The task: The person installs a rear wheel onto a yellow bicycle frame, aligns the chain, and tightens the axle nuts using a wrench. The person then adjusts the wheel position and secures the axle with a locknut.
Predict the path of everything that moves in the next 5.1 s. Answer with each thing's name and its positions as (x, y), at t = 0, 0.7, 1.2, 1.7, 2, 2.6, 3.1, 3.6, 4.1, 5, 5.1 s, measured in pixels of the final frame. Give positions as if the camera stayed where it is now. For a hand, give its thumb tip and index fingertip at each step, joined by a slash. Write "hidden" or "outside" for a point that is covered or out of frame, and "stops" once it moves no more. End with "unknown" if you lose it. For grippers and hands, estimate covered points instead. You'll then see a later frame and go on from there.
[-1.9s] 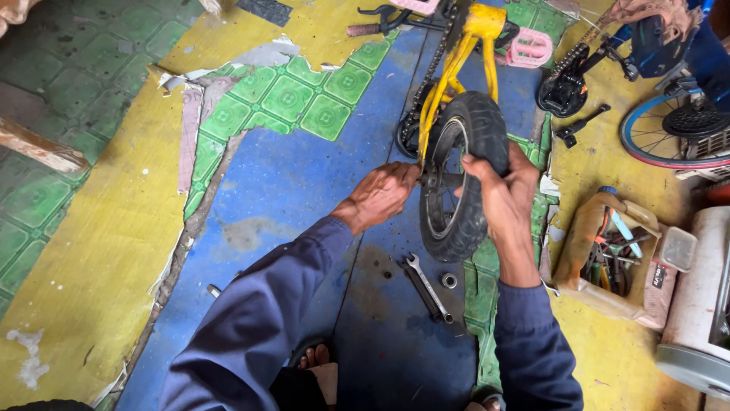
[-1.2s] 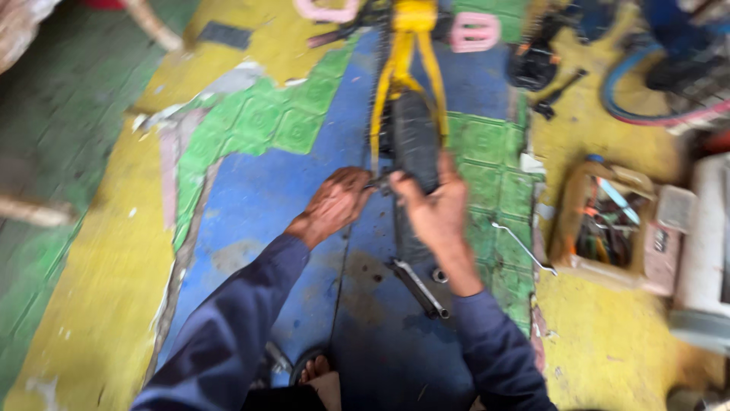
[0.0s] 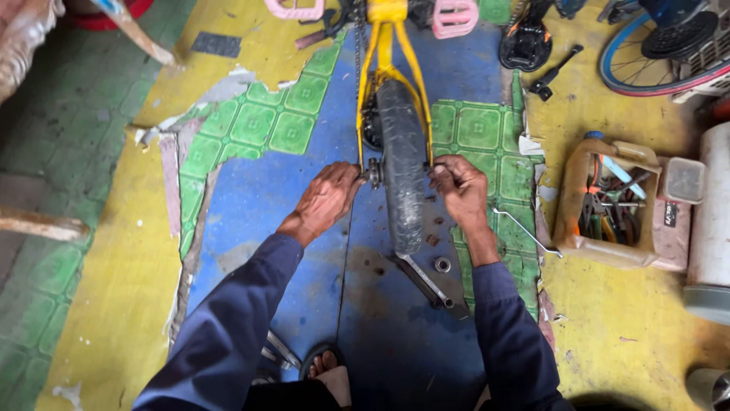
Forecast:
small bicycle wheel with black tire: (400, 168) (408, 165) (403, 164) (404, 163) (405, 164) (406, 152) (404, 152) (391, 160) (387, 160) (407, 156) (409, 155)
left hand: (359, 182)/(355, 176) (363, 179)/(359, 174) (356, 182)/(353, 155) (359, 184)/(357, 164) (357, 181)/(355, 163) (345, 168)/(348, 153) (353, 159)/(356, 151) (350, 120)/(354, 133) (329, 118)/(349, 118) (339, 116)/(359, 119) (338, 117)/(357, 119)
right hand: (439, 169)/(434, 163) (440, 166)/(438, 162) (436, 165)/(434, 163) (439, 166)/(437, 161) (437, 165)/(435, 159) (448, 234)/(441, 200) (466, 170)/(457, 159) (480, 128)/(451, 106) (468, 115)/(431, 108) (453, 108)/(434, 102) (452, 108)/(436, 101)

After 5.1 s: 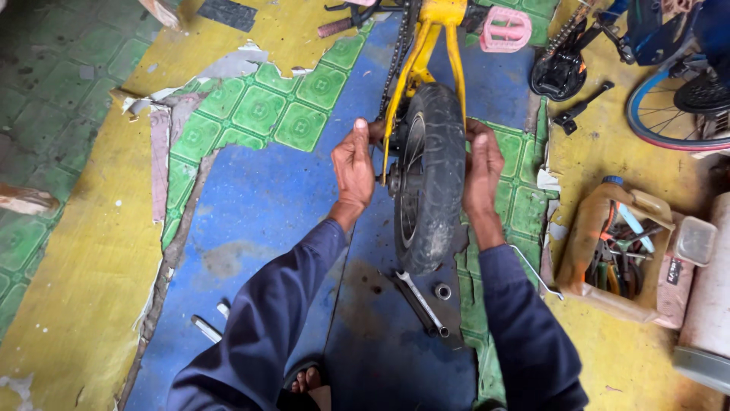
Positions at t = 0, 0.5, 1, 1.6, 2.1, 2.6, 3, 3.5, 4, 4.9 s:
small bicycle wheel with black tire: (431, 178) (424, 172) (419, 168) (419, 165) (402, 166) (400, 167) (405, 167) (406, 169) (408, 170) (405, 175)
silver combination wrench: (422, 303) (422, 303) (422, 303) (417, 309) (460, 222) (459, 207) (455, 213) (463, 248) (462, 245) (450, 205)
left hand: (363, 126)/(381, 129) (372, 167)/(376, 177) (366, 178)/(370, 182) (368, 172)/(369, 180) (361, 172)/(360, 179) stops
right hand: (488, 137)/(469, 123) (457, 189)/(455, 175) (452, 199)/(449, 199) (400, 301)/(410, 283) (450, 206)/(445, 190) (445, 191)/(430, 179) (442, 197)/(432, 183) (453, 199)/(437, 210) (468, 197)/(443, 204) (447, 195)/(435, 182)

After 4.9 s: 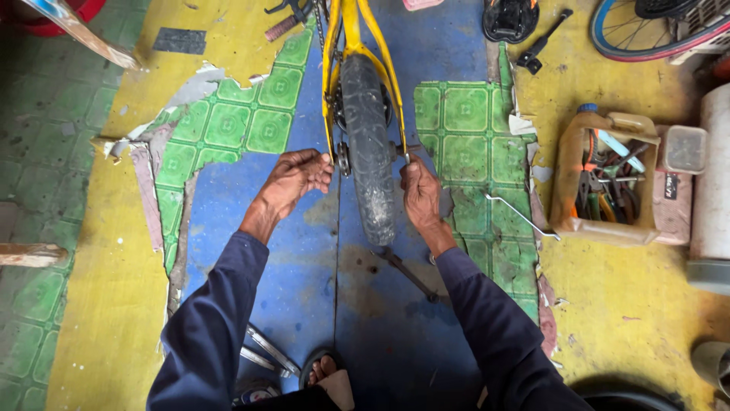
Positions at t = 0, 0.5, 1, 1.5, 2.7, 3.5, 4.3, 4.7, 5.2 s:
small bicycle wheel with black tire: (368, 152) (366, 153) (365, 151) (373, 150) (376, 155) (369, 150) (357, 145) (336, 154) (331, 158)
silver combination wrench: (409, 169) (410, 155) (412, 159) (454, 156) (429, 109) hidden (379, 292) stops
small round metal spoke key: (433, 259) (433, 259) (433, 259) (433, 259) (433, 259) (433, 259) (424, 237) (395, 186) (380, 197)
left hand: (325, 160)/(328, 168) (326, 163)/(328, 172) (326, 160)/(328, 168) (317, 137)/(325, 151) (293, 117)/(322, 108) (351, 98)/(332, 99) (385, 246)/(363, 207) (349, 250)/(349, 229) (348, 203)/(347, 191)
right hand: (412, 161)/(400, 152) (410, 152)/(404, 130) (413, 152)/(403, 148) (447, 138)/(433, 148) (423, 97)/(400, 89) (389, 226)/(390, 225) (411, 241)/(422, 228) (395, 191)/(386, 176) (360, 200)/(360, 197)

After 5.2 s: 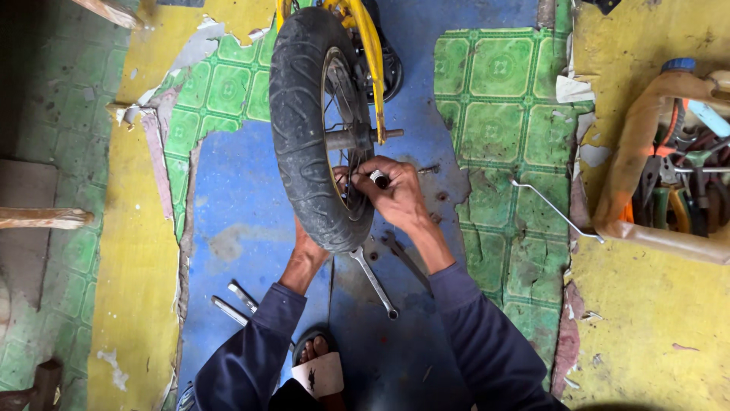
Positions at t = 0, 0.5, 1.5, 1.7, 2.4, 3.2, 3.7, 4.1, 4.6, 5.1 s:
left hand: (340, 185)/(340, 170) (324, 181)/(333, 173) (338, 177)/(335, 171) (339, 179)/(337, 174) (341, 176)/(341, 170) (335, 168)/(343, 162) (314, 176)/(329, 169) (345, 176)/(342, 170) (342, 185)/(338, 178) (374, 226)/(340, 214)
right hand: (356, 180)/(356, 176) (360, 174)/(362, 169) (364, 170)/(361, 162) (365, 171)/(362, 164) (367, 172)/(362, 169) stops

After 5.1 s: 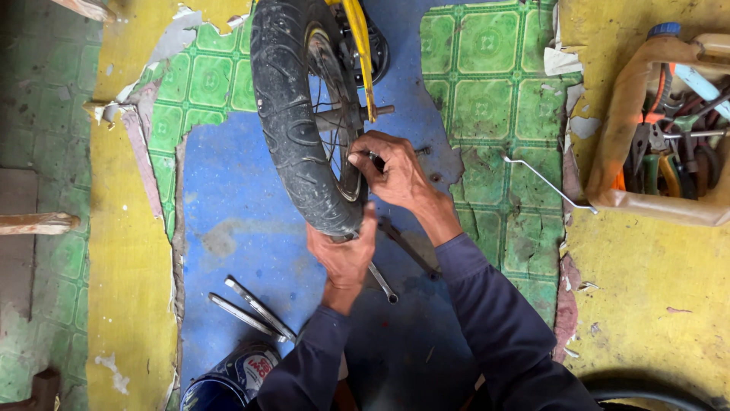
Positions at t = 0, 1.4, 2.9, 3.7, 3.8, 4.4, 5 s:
small round metal spoke key: (373, 156) (380, 149) (361, 150) (354, 148) (353, 147) (353, 150) (350, 154)
left hand: (370, 208)/(335, 198) (369, 223)/(333, 197) (325, 163)/(336, 155) unknown
right hand: (353, 157)/(355, 153) (365, 155)/(359, 143) (376, 161)/(358, 137) (359, 148)/(350, 136) (360, 146)/(351, 135) (364, 152)/(359, 137) (362, 160)/(350, 142)

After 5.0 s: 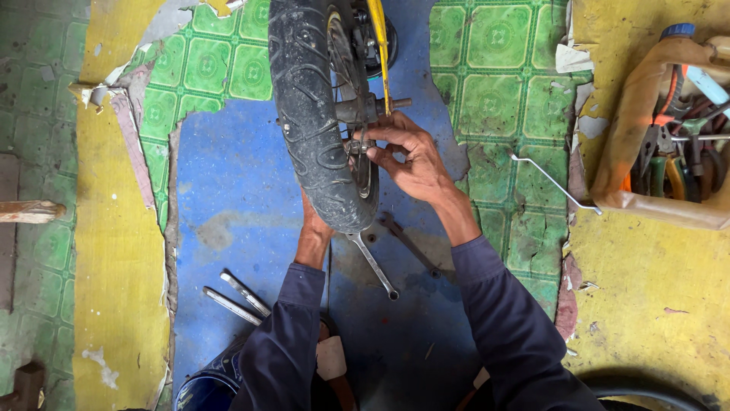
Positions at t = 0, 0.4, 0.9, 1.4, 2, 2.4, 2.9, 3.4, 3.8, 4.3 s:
right hand: (369, 153)/(358, 134) (371, 148)/(364, 132) (373, 143)/(369, 126) (378, 159)/(364, 124) (353, 160)/(360, 132) (364, 155)/(362, 126) (367, 149)/(363, 132) (368, 136)/(371, 126) (371, 141)/(367, 127) (371, 136)/(367, 121)

